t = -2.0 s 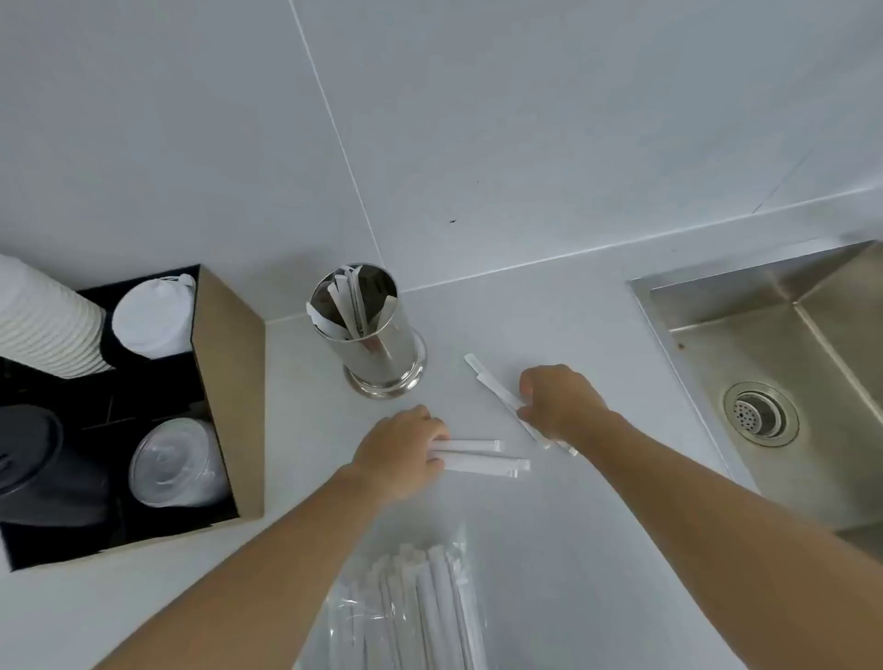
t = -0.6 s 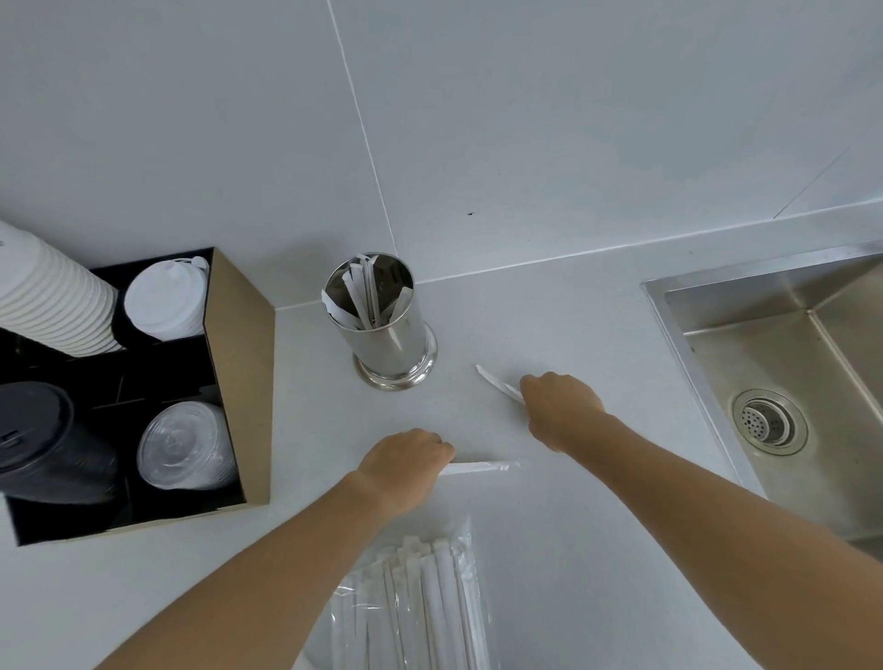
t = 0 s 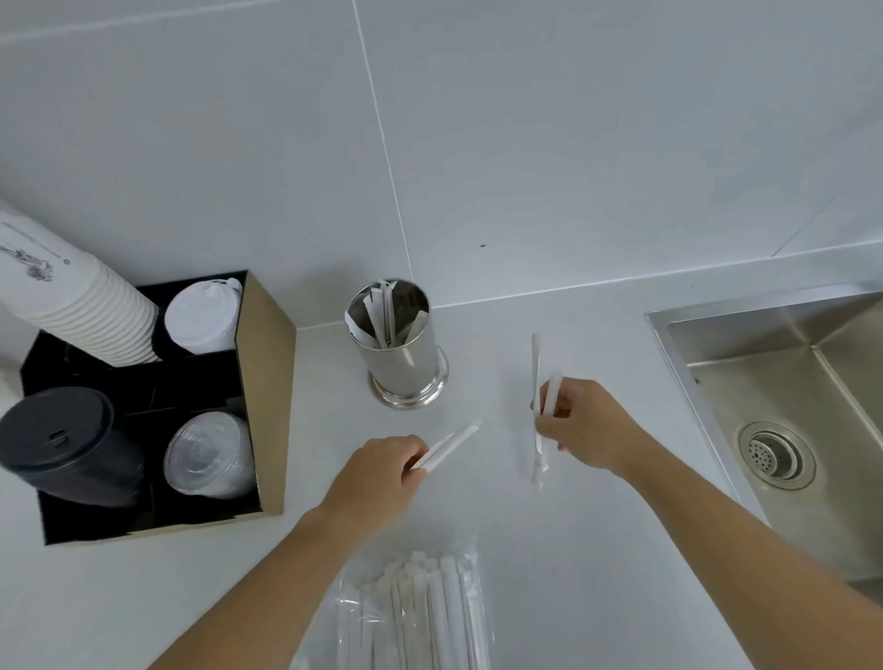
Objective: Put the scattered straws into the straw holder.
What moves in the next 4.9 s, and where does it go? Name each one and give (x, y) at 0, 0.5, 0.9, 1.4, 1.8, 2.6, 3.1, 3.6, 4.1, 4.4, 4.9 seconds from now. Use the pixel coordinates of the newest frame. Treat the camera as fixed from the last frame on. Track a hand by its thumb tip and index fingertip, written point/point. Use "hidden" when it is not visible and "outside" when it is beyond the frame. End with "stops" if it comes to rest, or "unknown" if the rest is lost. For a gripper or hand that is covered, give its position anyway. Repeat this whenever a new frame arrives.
small bunch of paper-wrapped straws: (443, 449) (413, 412) (350, 301) (345, 284) (357, 293) (385, 312) (385, 311) (380, 278) (396, 277) (387, 298) (402, 311)
pair of paper-wrapped straws: (539, 410) (533, 347) (504, 258) (428, 247) (406, 263) hidden hidden hidden hidden hidden hidden
left hand: (419, 462)/(419, 471) (410, 427)/(409, 429) (365, 324)/(365, 306) (357, 290)/(360, 292) (369, 298)/(366, 296) (345, 278)/(342, 274) (347, 270)/(340, 261) (326, 262)/(329, 255) (366, 311)/(367, 313) (358, 313)/(362, 318) (336, 319)/(334, 327)
right hand: (543, 424)/(541, 424) (514, 367)/(517, 366) (481, 294)/(486, 285) (426, 274)/(419, 263) (411, 283)/(403, 279) (421, 303)/(418, 301) (419, 350)/(425, 341) (439, 302)/(434, 297) (427, 215)/(419, 210) (403, 247)/(392, 241) (431, 256)/(421, 259)

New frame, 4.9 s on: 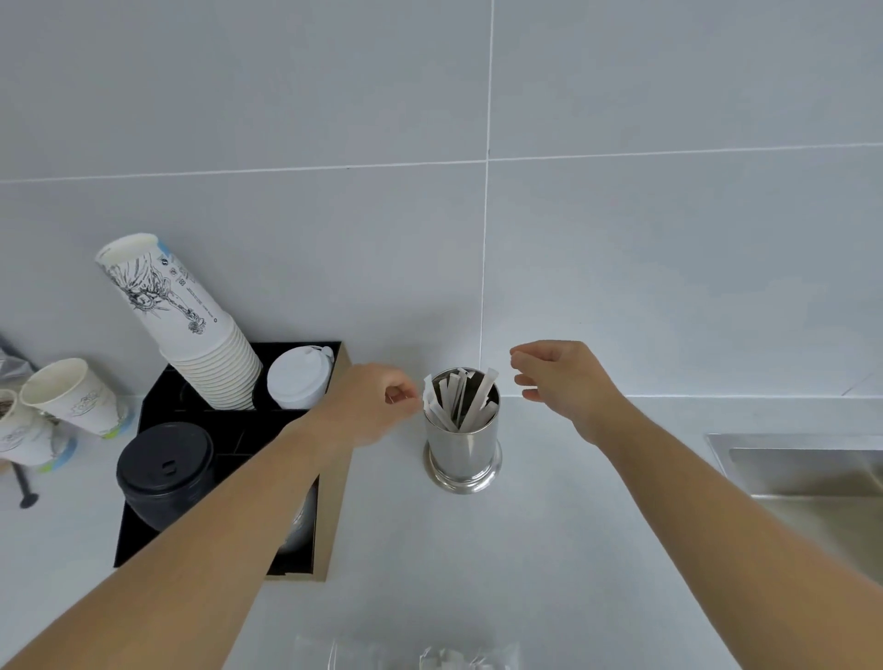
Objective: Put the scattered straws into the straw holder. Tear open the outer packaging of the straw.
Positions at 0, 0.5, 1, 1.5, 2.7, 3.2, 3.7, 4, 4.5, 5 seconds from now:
clear plastic straw bag: (441, 656) (441, 656) (441, 656) (441, 656) outside outside outside (433, 664) outside outside
large bundle of paper-wrapped straws: (462, 660) (462, 660) (462, 660) (462, 660) outside outside outside outside outside outside
left hand: (420, 400)/(416, 405) (388, 481)/(388, 481) (335, 634)/(338, 644) outside outside outside outside outside outside outside
right hand: (513, 357)/(506, 359) (538, 431)/(532, 436) (542, 582)/(535, 587) outside outside outside outside outside outside outside

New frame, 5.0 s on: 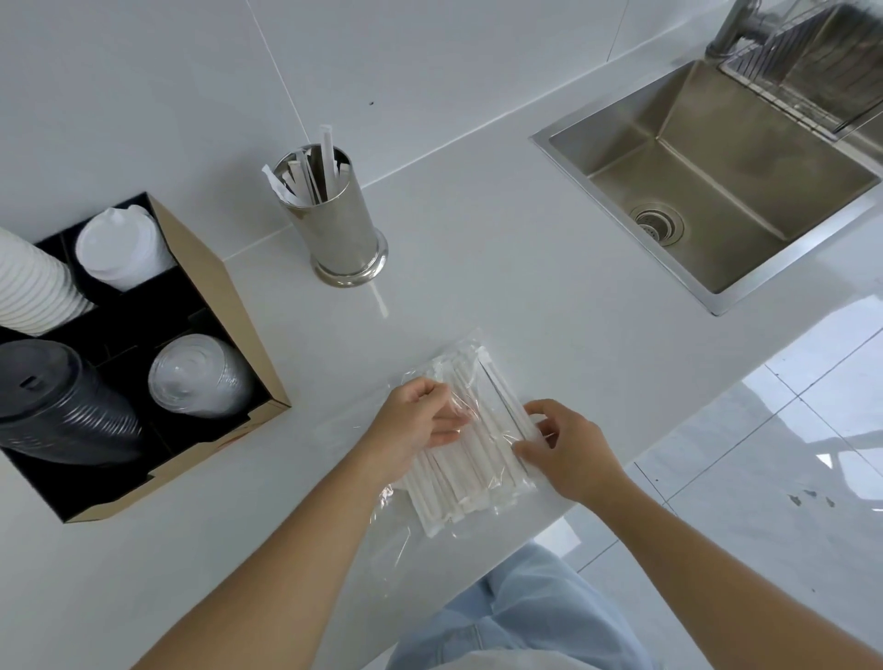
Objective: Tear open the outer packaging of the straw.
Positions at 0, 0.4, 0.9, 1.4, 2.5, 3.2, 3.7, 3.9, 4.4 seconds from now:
left hand: (452, 389)/(453, 404) (501, 407)/(494, 411) (446, 407)/(451, 411) (460, 411)/(464, 426) (387, 415)/(384, 412) (396, 441)/(401, 440) (416, 476)/(416, 433) (404, 463)/(414, 442) (387, 453)/(387, 421)
right hand: (513, 443)/(520, 411) (482, 444)/(482, 409) (493, 458)/(497, 413) (470, 471)/(467, 427) (477, 472)/(472, 431) (469, 487)/(465, 440) (444, 492)/(458, 443) stops

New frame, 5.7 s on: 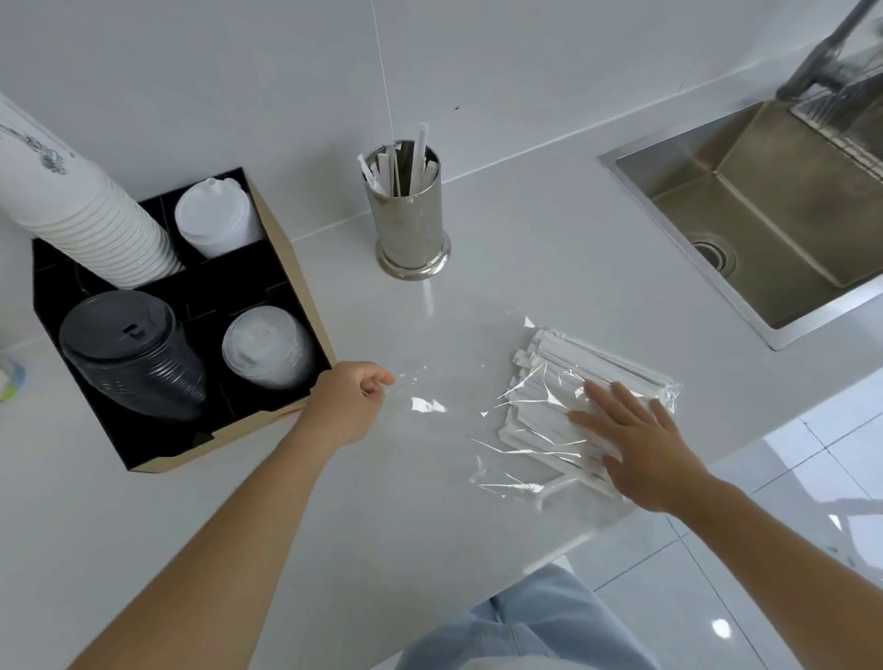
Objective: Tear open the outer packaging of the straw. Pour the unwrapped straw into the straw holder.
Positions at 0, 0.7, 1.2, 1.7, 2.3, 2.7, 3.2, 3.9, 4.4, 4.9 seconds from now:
clear plastic straw bag: (531, 419) (550, 411) (548, 408) (551, 411) (563, 398) (549, 360) (612, 338) (654, 259) (664, 157) (647, 68)
large bundle of paper-wrapped straws: (579, 412) (584, 410) (587, 411) (589, 407) (594, 402) (579, 376) (623, 367) (640, 306) (633, 215) (623, 160)
left hand: (376, 389)/(396, 385) (451, 376)/(436, 357) (450, 374)/(430, 358) (429, 371)/(425, 349) (434, 353)/(427, 329) (514, 425)/(514, 428) (580, 378)/(580, 383) (580, 277)/(611, 275) (581, 187)/(617, 183) (515, 141)/(577, 123)
right hand: (607, 452)/(570, 407) (605, 463)/(592, 402) (611, 461)/(604, 402) (566, 563)/(545, 509) (591, 469)/(593, 483) (631, 381)/(631, 392) (673, 281)/(670, 292) (812, 117)/(825, 132) (809, 105)/(832, 31) outside

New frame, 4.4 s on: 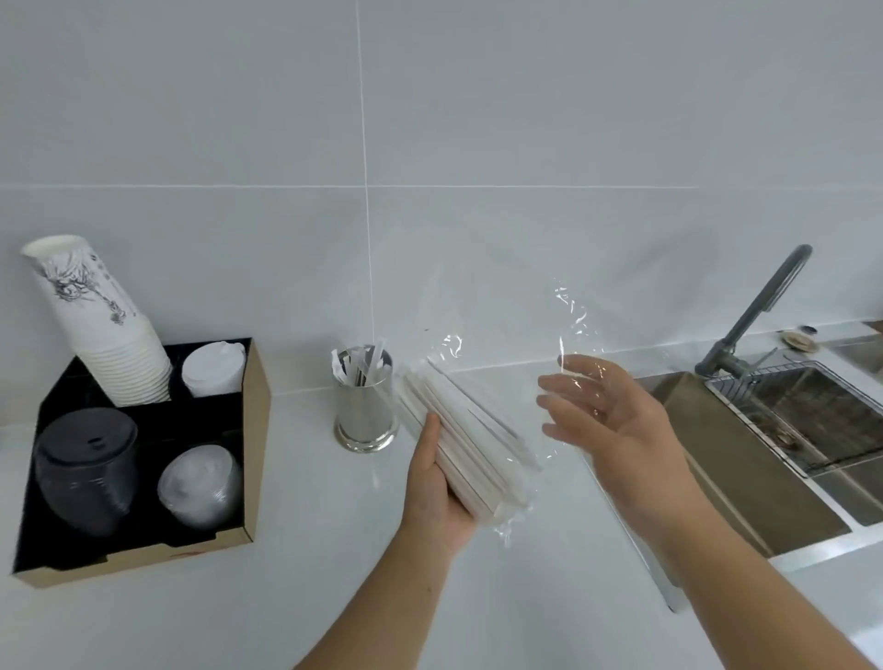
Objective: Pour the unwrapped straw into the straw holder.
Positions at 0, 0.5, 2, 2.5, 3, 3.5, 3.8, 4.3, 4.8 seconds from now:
clear plastic straw bag: (490, 407) (470, 354) (413, 302) (404, 294) (402, 299) (395, 292) (380, 277) (361, 255) (341, 243)
large bundle of paper-wrapped straws: (466, 442) (457, 406) (435, 365) (431, 355) (415, 363) (396, 360) (389, 348) (371, 328) (350, 317)
left hand: (446, 412)/(486, 413) (399, 373)/(456, 368) (378, 363)/(427, 353) (380, 357)/(428, 356) (422, 379)/(440, 364) (402, 369)/(429, 357) (394, 351)/(423, 348) (385, 320)/(409, 311) (369, 294)/(392, 287)
right hand: (546, 402)/(554, 365) (515, 286)/(505, 298) (422, 209)/(418, 226) (415, 199)/(411, 216) (416, 209)/(411, 225) (416, 202)/(408, 214) (401, 181)/(394, 196) (365, 160)/(355, 172) (348, 153)/(342, 165)

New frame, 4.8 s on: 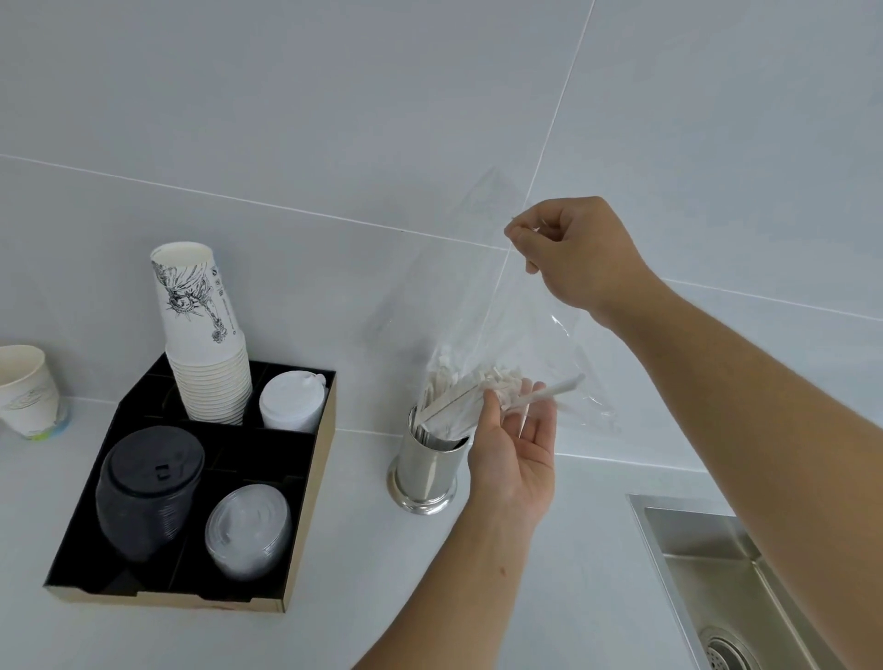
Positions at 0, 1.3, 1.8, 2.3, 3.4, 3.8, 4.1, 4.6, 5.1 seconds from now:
clear plastic straw bag: (483, 325) (469, 312) (443, 314) (443, 335) (461, 299) (462, 292) (466, 303) (473, 313) (483, 263)
large bundle of paper-wrapped straws: (465, 405) (449, 402) (445, 393) (441, 390) (442, 403) stops
left hand: (497, 387)/(523, 383) (485, 373)/(512, 376) (477, 380)/(495, 392) (453, 423)/(459, 429) (395, 351)/(379, 314) (387, 337)/(378, 310) (395, 321)/(395, 320) (393, 329)/(398, 333) (380, 300)/(387, 303)
right hand: (525, 230)/(511, 241) (549, 336)/(544, 336) (506, 318)/(505, 330) (489, 340)/(493, 353) (524, 270)/(522, 283) (530, 263)/(525, 274) (535, 268)/(532, 273) (559, 317)/(559, 313) (586, 258)/(583, 258)

